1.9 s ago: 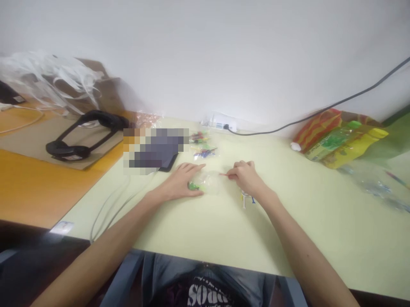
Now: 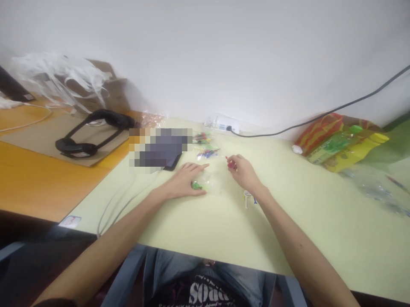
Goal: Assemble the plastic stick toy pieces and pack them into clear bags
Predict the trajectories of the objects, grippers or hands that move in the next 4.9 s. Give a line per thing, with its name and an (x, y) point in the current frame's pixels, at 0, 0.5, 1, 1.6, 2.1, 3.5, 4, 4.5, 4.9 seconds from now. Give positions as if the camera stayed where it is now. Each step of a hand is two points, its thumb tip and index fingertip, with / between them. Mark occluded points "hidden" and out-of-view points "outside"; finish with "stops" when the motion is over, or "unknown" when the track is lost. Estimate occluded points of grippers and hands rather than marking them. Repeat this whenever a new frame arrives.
red plastic stick piece: (229, 161) (232, 184) (220, 183) (201, 189) (199, 185) stops
white plastic stick piece: (246, 199) (246, 199) hidden hidden hidden (257, 190) (233, 193) (233, 188) (220, 178)
left hand: (206, 193)/(211, 166) (205, 193)/(210, 164) (205, 194)/(210, 163) (206, 200)/(211, 167) (207, 202)/(211, 168) (207, 195)/(209, 164) stops
right hand: (232, 168)/(227, 165) (239, 186)/(236, 183) (229, 181)/(224, 183) (207, 191)/(205, 191) (218, 183)/(214, 184) (256, 190)/(255, 191) (235, 189)/(232, 190) (233, 194)/(232, 187) (227, 182)/(224, 179)

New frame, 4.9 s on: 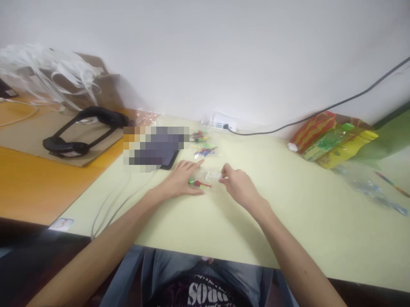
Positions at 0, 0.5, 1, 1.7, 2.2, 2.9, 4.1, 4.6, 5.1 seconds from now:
white plastic stick piece: (218, 177) (209, 174) (206, 175) (204, 173) hidden hidden hidden hidden hidden
yellow plastic stick piece: (240, 179) (240, 179) (240, 179) (240, 179) (240, 179) (240, 179) (229, 168) (226, 170) (222, 173)
left hand: (204, 194)/(206, 161) (204, 194)/(206, 161) (204, 193)/(206, 161) (204, 192)/(206, 161) (203, 190)/(206, 160) (202, 189)/(205, 161) (202, 186)/(205, 160) stops
right hand: (225, 180)/(222, 177) (219, 176)/(212, 177) (215, 176)/(209, 177) (205, 174)/(201, 174) unknown

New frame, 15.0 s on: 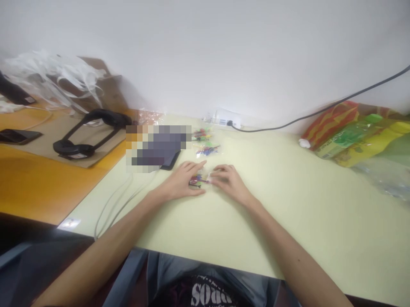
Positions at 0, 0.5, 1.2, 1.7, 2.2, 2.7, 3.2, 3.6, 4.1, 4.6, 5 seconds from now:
clear plastic bag: (202, 179) (222, 187) (224, 183) (225, 185) (227, 184) (226, 186) (227, 187) (228, 189) (229, 189) stops
blue plastic stick piece: (200, 177) (215, 195) (227, 179) (227, 181) (227, 180) (228, 181) (228, 182) (227, 184) (229, 183) stops
left hand: (204, 192)/(208, 163) (223, 190)/(224, 165) (225, 166)/(219, 169) (226, 168)/(219, 169) (225, 165)/(216, 168) (225, 165)/(218, 167) (222, 162)/(218, 166) (222, 162)/(219, 163) (221, 163)/(221, 161) (218, 164)/(222, 167) (218, 164)/(222, 167)
right hand: (211, 182)/(208, 177) (235, 175)/(232, 175) (240, 177)/(239, 166) (238, 174)/(238, 167) (241, 173)/(243, 167) (240, 173)/(241, 171) (242, 173)/(240, 169) (241, 174)/(238, 168) (244, 174)/(238, 168) (245, 176)/(241, 177) (246, 178)/(243, 180)

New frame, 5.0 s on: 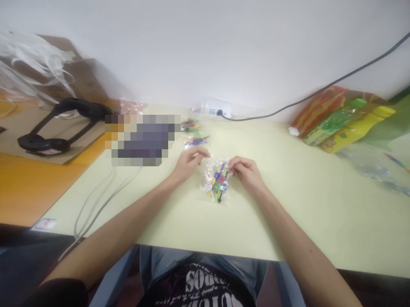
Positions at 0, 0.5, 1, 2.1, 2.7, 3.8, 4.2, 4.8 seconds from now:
clear plastic bag: (216, 179) (215, 180) (216, 182) (215, 182) (213, 183) (216, 189) (211, 190) (213, 188)
blue plastic stick piece: (219, 175) (219, 176) (219, 175) (217, 178) (215, 178) (220, 184) (216, 185) (217, 181)
left hand: (205, 155)/(209, 158) (211, 160)/(212, 159) (209, 160)/(210, 160) (208, 158)/(205, 163) (212, 161)/(211, 159) (214, 165)/(214, 160) (218, 171)/(216, 173) (213, 168)/(212, 168)
right hand: (233, 168)/(230, 170) (234, 167)/(231, 169) (234, 167)/(232, 168) (232, 168)/(229, 169) (230, 171)/(224, 169) (221, 169)/(224, 173) (217, 171)/(217, 169) (224, 169)/(225, 172)

